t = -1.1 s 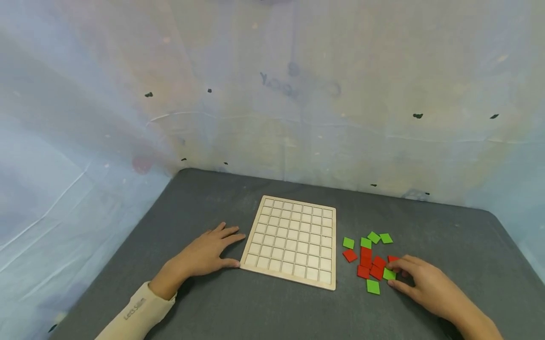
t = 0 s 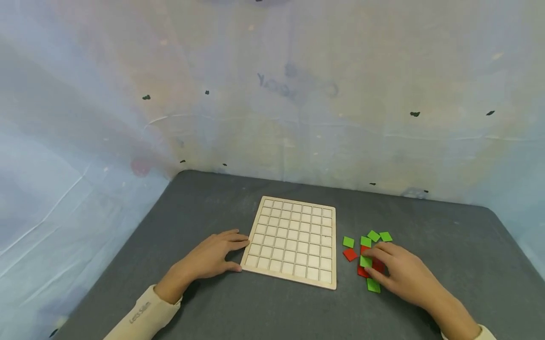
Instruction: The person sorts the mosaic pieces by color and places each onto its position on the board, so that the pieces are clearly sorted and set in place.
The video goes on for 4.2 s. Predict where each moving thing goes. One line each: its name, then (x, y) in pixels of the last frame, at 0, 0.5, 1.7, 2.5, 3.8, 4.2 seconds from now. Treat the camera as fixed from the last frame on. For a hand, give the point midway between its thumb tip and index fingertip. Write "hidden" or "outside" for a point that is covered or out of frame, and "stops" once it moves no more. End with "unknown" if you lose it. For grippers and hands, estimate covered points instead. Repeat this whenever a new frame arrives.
green square tile: (366, 262) (345, 251) (289, 229) (268, 222) (264, 220) (264, 220)
right hand: (360, 266) (340, 257) (284, 233) (261, 224) stops

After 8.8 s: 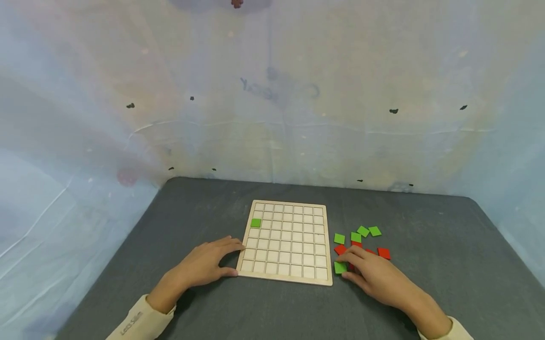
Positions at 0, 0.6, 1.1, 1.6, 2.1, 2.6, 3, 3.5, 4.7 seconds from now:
green square tile: (341, 268) (339, 267) (327, 260) (311, 246) (295, 237) (283, 226) (276, 223) (268, 216) (266, 223)
right hand: (335, 272) (333, 272) (323, 264) (308, 250) (292, 241) (278, 230) (271, 226) (263, 219) (261, 227)

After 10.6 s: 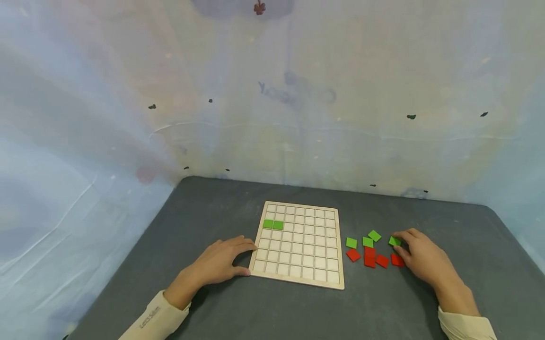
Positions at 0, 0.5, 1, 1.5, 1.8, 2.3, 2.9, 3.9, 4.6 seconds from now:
green square tile: (394, 241) (395, 237) (383, 236) (372, 236) (363, 236) (361, 235) (360, 234) (351, 233) (345, 231)
right hand: (391, 246) (391, 242) (379, 240) (365, 240) (358, 239) (356, 239) (355, 237) (347, 236) (339, 235)

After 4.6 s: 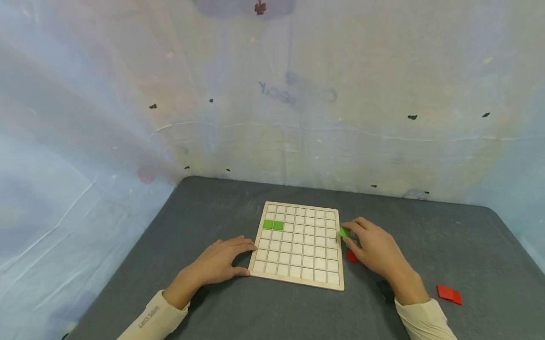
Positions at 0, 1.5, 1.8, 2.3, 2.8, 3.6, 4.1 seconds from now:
green square tile: (345, 231) (320, 225) (315, 223) (306, 219) (300, 218) (291, 225) (289, 226)
right hand: (340, 236) (315, 229) (310, 227) (301, 222) (294, 222) (284, 228) (284, 229)

